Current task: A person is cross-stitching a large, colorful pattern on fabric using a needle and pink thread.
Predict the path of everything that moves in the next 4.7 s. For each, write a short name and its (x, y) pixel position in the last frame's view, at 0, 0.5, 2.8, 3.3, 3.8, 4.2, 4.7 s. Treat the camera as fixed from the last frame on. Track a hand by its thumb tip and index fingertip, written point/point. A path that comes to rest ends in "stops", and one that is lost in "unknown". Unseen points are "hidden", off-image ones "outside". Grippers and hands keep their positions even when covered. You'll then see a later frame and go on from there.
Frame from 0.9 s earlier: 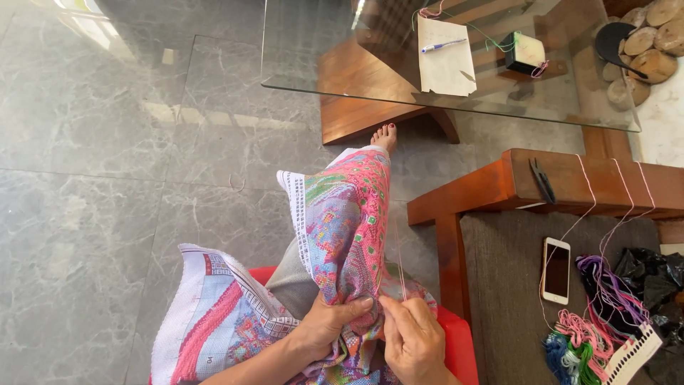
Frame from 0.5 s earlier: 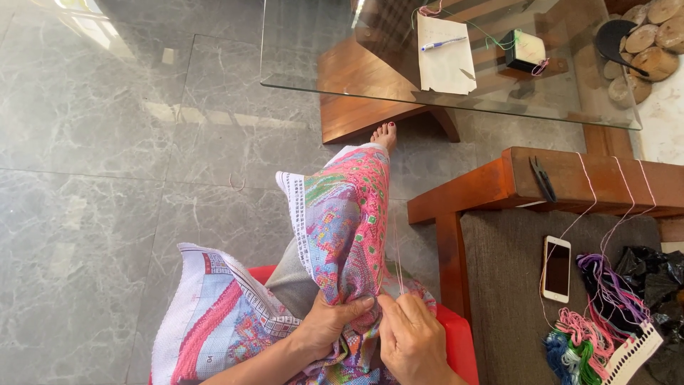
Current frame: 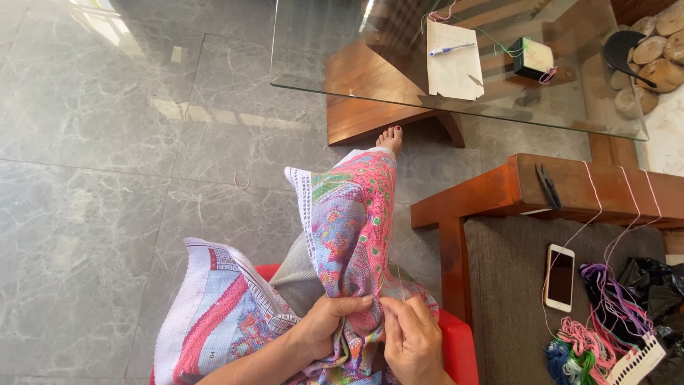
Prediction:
needle with pink thread: (382, 298) (379, 300) (540, 339) (383, 302) stops
left hand: (372, 301)/(380, 298) (372, 303)/(382, 301) (375, 308)/(373, 279) (373, 311)/(376, 290) (373, 312)/(375, 289) (374, 311)/(375, 288) (370, 304)/(371, 283)
right hand: (388, 307)/(382, 300) (384, 306)/(383, 304) (498, 321)/(497, 320) (388, 314)/(384, 300) stops

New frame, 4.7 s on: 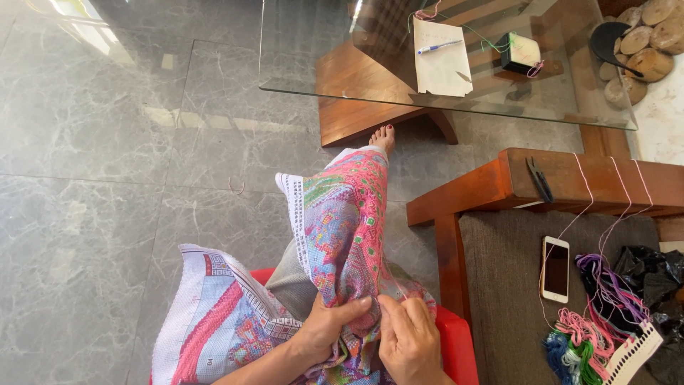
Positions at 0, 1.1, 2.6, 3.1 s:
needle with pink thread: (381, 297) (374, 295) hidden (364, 279)
left hand: (370, 302)/(370, 281) (369, 297)/(379, 294) (367, 316)/(364, 300) (359, 325)/(358, 310)

